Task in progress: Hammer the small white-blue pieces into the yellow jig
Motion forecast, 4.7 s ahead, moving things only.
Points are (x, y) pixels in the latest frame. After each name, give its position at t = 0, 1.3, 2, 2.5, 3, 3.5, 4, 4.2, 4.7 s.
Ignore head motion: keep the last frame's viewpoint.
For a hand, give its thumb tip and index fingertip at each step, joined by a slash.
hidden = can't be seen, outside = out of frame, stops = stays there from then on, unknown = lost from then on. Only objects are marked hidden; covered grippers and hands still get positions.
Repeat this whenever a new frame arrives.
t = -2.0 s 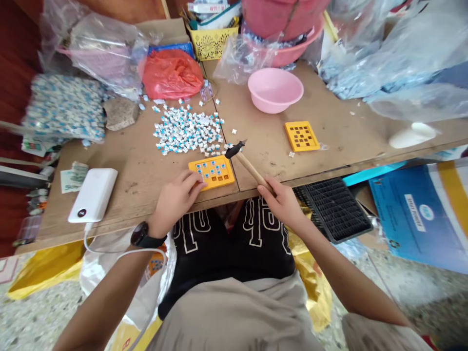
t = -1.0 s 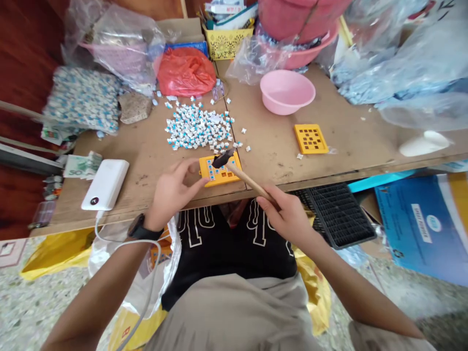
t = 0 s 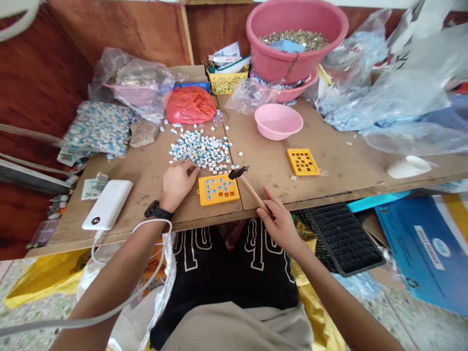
small wooden-handled hammer: (249, 187) (272, 193) (258, 195) (251, 194) (266, 188) (266, 188) (265, 190) (265, 195) (260, 197)
left hand: (196, 170)/(196, 171) (220, 193)/(221, 195) (221, 193)/(220, 196) (186, 181)/(189, 180) (190, 173)/(193, 172) (187, 178)/(187, 176) (228, 193)/(229, 196) (226, 192)/(227, 197) (223, 191)/(223, 198)
right hand: (259, 209)/(257, 210) (277, 218)/(275, 215) (270, 216)/(270, 215) (262, 218)/(261, 217) (270, 212)/(267, 212) (270, 212)/(267, 212) (270, 213)/(268, 214) (271, 217)/(269, 217) (271, 219)/(269, 218)

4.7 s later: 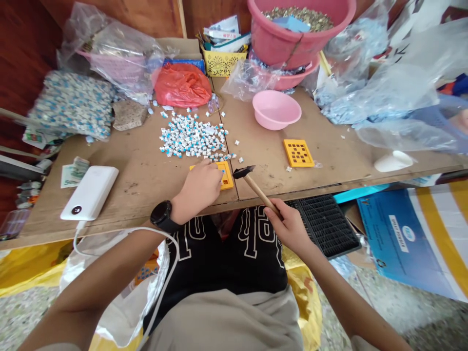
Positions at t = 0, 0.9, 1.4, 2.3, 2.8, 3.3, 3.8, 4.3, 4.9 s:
small wooden-handled hammer: (255, 187) (262, 180) (271, 186) (271, 188) (277, 188) (268, 189) (265, 180) (270, 184) (245, 190)
left hand: (218, 181)/(218, 188) (205, 158)/(207, 159) (201, 159)/(207, 165) (218, 168)/(220, 171) (227, 184)/(227, 192) (219, 188)/(219, 171) (208, 162)/(212, 162) (213, 156)/(212, 159) (207, 194)/(200, 169)
right hand: (266, 208)/(264, 208) (268, 205)/(264, 204) (274, 210)/(270, 209) (274, 211)/(270, 210) (278, 212)/(274, 210) (270, 215)/(266, 211) (267, 204)/(264, 204) (271, 206)/(266, 206) (263, 206)/(259, 207)

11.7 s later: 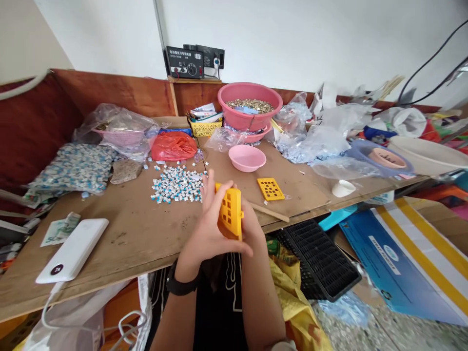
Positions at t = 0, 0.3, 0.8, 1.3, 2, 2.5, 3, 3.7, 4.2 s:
small wooden-handled hammer: (266, 211) (266, 211) (266, 211) (266, 211) (266, 211) (243, 203) (230, 224) (229, 224) (227, 229)
yellow plastic jig plate: (230, 210) (209, 208) (213, 196) (214, 196) (199, 194) (197, 223) (198, 224) (195, 224) (193, 229)
yellow plastic jig plate: hidden (220, 205) (224, 194) (220, 195) (204, 196) hidden hidden hidden hidden
left hand: (248, 262)/(231, 188) (202, 192)/(216, 185) (214, 220)/(210, 182) (218, 223)/(210, 182) (208, 208)/(205, 185) (206, 235)/(207, 215) (198, 227)/(199, 210) (195, 224)/(196, 212) (197, 223)/(186, 220)
right hand: (228, 189)/(212, 190) (202, 208)/(219, 172) (215, 220)/(222, 166) (202, 219)/(214, 168) (229, 192)/(227, 170) (252, 210)/(252, 212) (243, 232)/(243, 236) (242, 235)/(242, 238) (240, 243)/(237, 245)

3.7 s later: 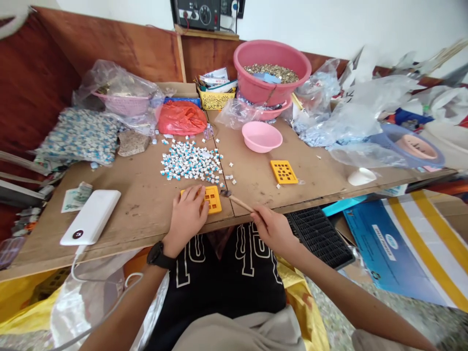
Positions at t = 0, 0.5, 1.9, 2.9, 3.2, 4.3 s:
small wooden-handled hammer: (240, 203) (237, 207) (240, 207) (226, 215) (224, 216) (240, 201)
yellow plastic jig plate: (205, 200) (203, 205) (205, 197) (204, 200) (202, 196) (191, 194)
left hand: (206, 200)/(206, 189) (207, 199)/(195, 195) (200, 189)/(184, 200) (195, 197)/(191, 197) (195, 195)/(189, 195) (199, 205)/(174, 182)
right hand: (253, 214)/(252, 217) (251, 222)/(247, 223) (251, 221)/(249, 224) (240, 227)/(238, 228) (238, 229)/(235, 230) (247, 217)/(242, 221)

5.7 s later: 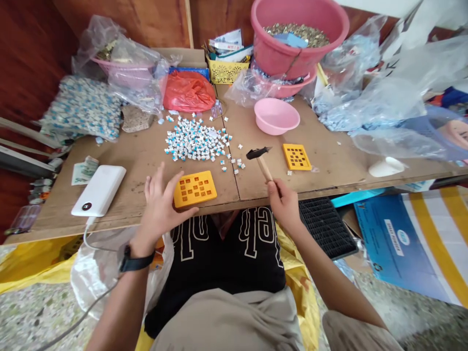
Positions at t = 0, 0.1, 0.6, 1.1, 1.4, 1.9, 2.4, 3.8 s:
small wooden-handled hammer: (263, 167) (264, 165) (257, 165) (258, 165) (257, 165) (256, 166) (266, 157) (260, 153)
yellow plastic jig plate: (195, 188) (193, 187) (184, 191) (190, 194) (200, 187) (204, 187) (204, 187) (199, 189)
left hand: (196, 204)/(184, 179) (189, 206)/(181, 181) (201, 199)/(165, 178) (208, 203)/(204, 199) (208, 203)/(210, 201) (178, 193)/(188, 189) (289, 223)/(301, 225) (182, 185)/(184, 186)
right hand: (268, 183)/(264, 187) (272, 181)/(267, 186) (264, 177)/(262, 186) (265, 178)/(262, 186) (265, 179)/(262, 186) (265, 177)/(264, 188) (267, 173)/(270, 168) (265, 172)/(265, 168)

